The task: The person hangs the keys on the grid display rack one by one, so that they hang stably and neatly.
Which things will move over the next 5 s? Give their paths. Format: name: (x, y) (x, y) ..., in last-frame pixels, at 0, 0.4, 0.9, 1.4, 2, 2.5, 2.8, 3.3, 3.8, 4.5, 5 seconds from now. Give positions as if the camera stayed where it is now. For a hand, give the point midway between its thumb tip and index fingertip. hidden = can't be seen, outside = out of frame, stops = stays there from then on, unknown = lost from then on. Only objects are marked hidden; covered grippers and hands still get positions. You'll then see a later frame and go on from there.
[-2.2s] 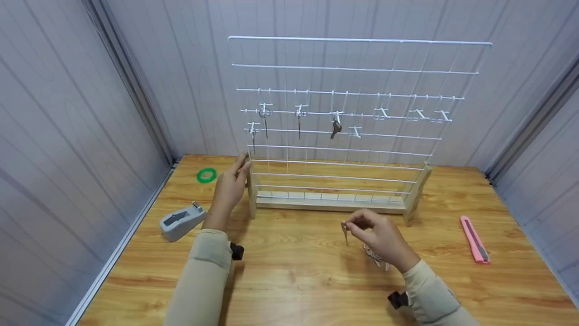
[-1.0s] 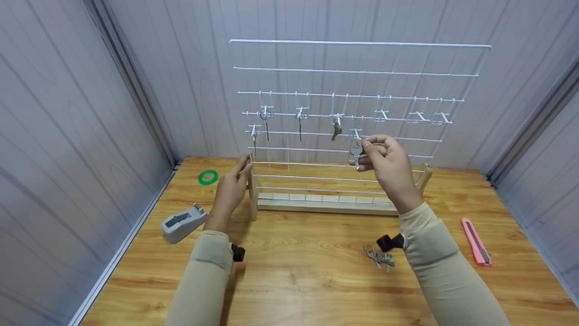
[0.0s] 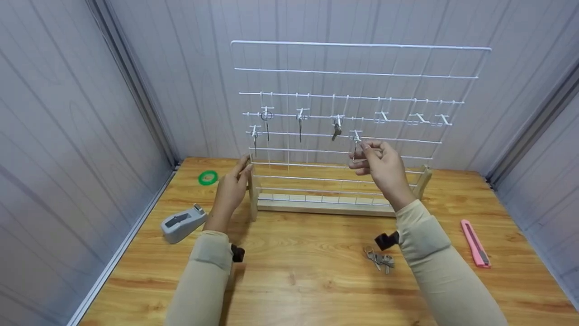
silver key on a ring: hidden hidden hidden hidden (369, 257) (368, 257) (366, 255) (360, 238) (362, 217) (359, 206) (374, 193)
right hand: (360, 143) (371, 160) (366, 207) (367, 243) (364, 254) (363, 256) (361, 254) (358, 237) (359, 219) (357, 207) (369, 186)

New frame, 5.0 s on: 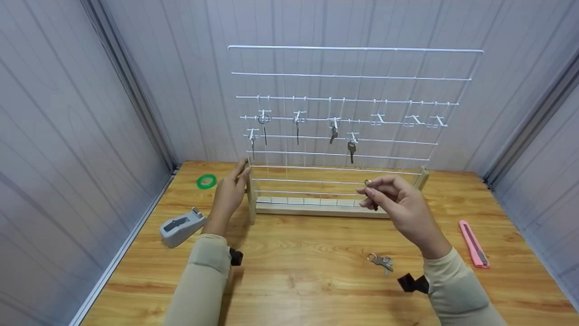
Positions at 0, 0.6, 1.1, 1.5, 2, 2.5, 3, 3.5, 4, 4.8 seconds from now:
silver key on a ring: (372, 195) (381, 150) (381, 138) (380, 133) stops
right hand: (366, 187) (377, 140) (379, 126) (378, 124) (374, 129) (374, 156) (372, 202) (373, 249) (376, 261) (376, 262)

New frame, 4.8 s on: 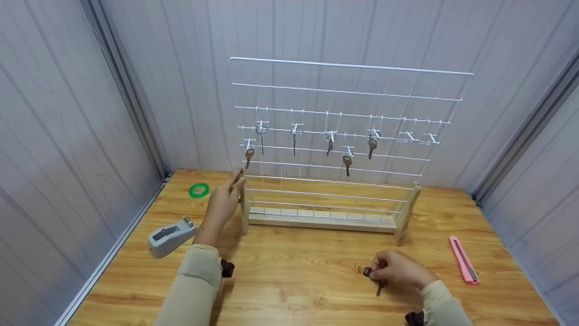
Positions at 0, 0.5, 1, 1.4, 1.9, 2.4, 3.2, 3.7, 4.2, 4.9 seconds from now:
silver key on a ring: (368, 273) (365, 267) (367, 259) (363, 255) (358, 256) (362, 248) (369, 231) (389, 211) (417, 161) (420, 151)
right hand: (369, 275) (366, 268) (367, 259) (363, 250) (356, 248) (359, 243) (372, 229) (391, 201) (416, 151) (420, 139)

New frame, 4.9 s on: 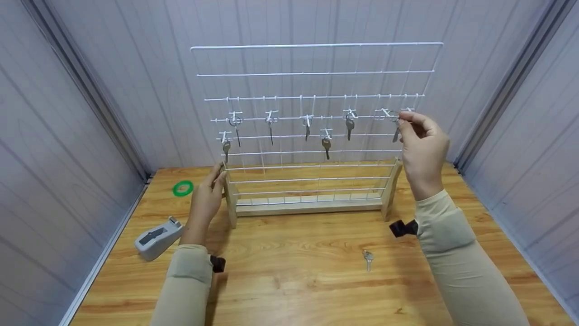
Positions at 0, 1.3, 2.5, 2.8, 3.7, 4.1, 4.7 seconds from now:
silver key on a ring: (397, 127) (380, 125) stops
right hand: (396, 115) (381, 136) (366, 235) (362, 253) (360, 255) (358, 251) (360, 249)

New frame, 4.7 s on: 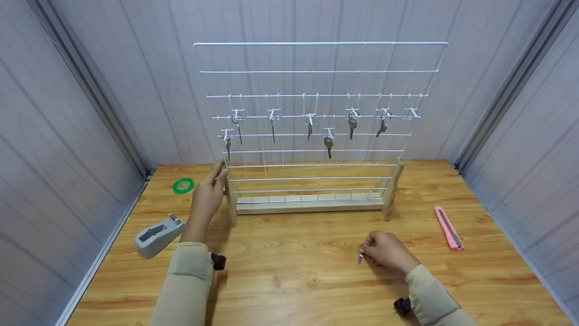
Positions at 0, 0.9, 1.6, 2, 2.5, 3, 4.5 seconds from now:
silver key on a ring: (361, 254) (354, 233) (367, 204) (386, 184) (403, 153) (412, 131) (408, 128)
right hand: (360, 249) (349, 225) (368, 194) (386, 170) (409, 139) (422, 119) (397, 163)

